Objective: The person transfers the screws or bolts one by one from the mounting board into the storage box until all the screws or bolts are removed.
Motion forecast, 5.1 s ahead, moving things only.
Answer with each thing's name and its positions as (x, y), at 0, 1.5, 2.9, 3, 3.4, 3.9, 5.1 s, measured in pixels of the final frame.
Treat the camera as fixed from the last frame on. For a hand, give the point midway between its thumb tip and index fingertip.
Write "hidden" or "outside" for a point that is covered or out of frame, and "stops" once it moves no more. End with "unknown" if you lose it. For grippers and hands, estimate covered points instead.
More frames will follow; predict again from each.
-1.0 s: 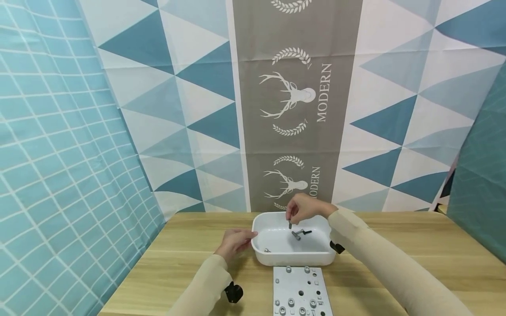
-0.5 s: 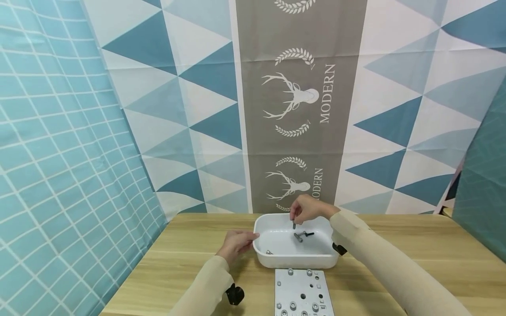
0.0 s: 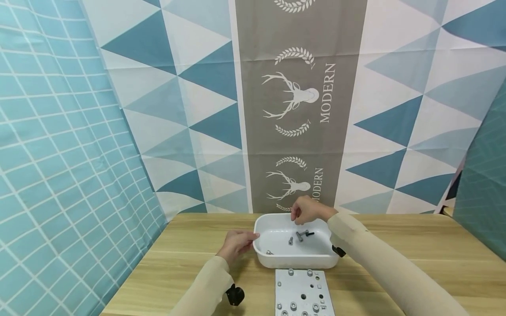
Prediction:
right hand: (294, 223) (297, 242) (281, 277) (280, 280) (276, 288) stops

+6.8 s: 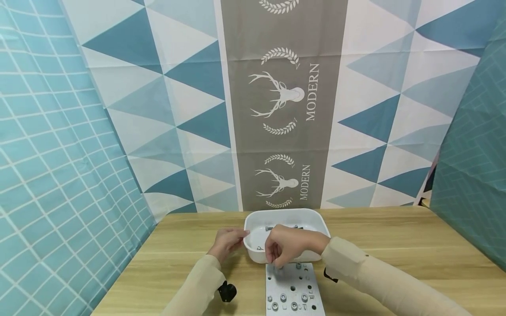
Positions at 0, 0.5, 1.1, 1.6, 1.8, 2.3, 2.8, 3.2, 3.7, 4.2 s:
small silver bolt: (274, 267) (277, 256) (281, 243) (282, 233) (282, 229) (282, 224) (282, 221) (285, 221) (290, 236) (290, 236)
right hand: (270, 267) (274, 256) (277, 242) (278, 232) (278, 228) (279, 223) (278, 221) (281, 220) (283, 219) (281, 227)

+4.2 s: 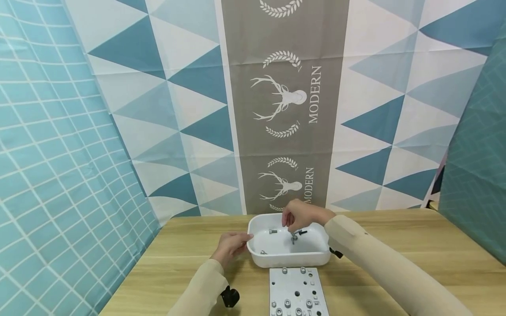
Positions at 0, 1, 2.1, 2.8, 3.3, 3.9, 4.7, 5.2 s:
silver socket-head bolt: (299, 312) (299, 312) (299, 312) (299, 312) (299, 311) (298, 311) (298, 307) (298, 292)
right hand: (285, 230) (283, 257) (288, 290) (294, 315) outside outside (293, 311) (295, 293)

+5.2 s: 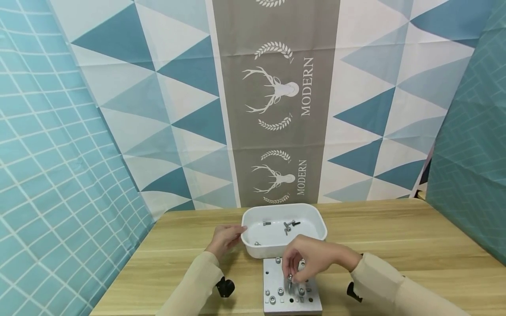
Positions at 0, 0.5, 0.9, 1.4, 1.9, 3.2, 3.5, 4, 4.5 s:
silver socket-head bolt: (290, 282) (290, 261) (290, 246) (288, 231) (284, 223) (277, 213) (279, 215) (279, 242) (279, 242)
right hand: (287, 283) (288, 262) (288, 247) (285, 232) (280, 223) (275, 213) (276, 215) (276, 215) (276, 223)

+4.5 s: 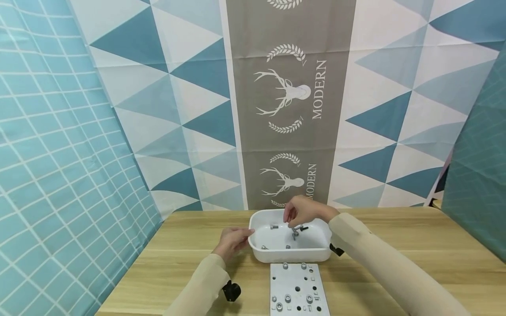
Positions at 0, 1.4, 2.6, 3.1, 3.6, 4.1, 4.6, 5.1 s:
silver socket-head bolt: (279, 306) (279, 306) (281, 307) (280, 306) (280, 306) (279, 304) (283, 289) (286, 284)
right hand: (285, 227) (276, 281) (275, 312) unknown

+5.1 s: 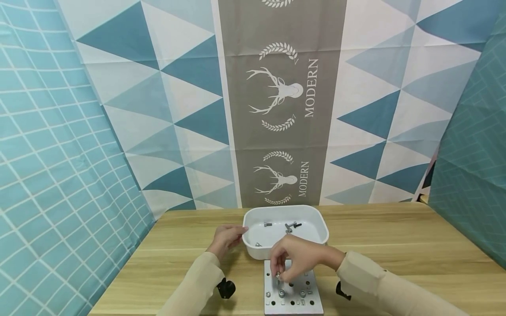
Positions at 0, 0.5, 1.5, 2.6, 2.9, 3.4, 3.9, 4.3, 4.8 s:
silver socket-head bolt: (279, 280) (282, 270) (286, 248) (287, 227) (286, 222) (284, 217) (281, 217) (274, 227) (274, 227)
right hand: (274, 280) (278, 272) (282, 248) (282, 226) (282, 220) (280, 215) (278, 216) (278, 216) (278, 222)

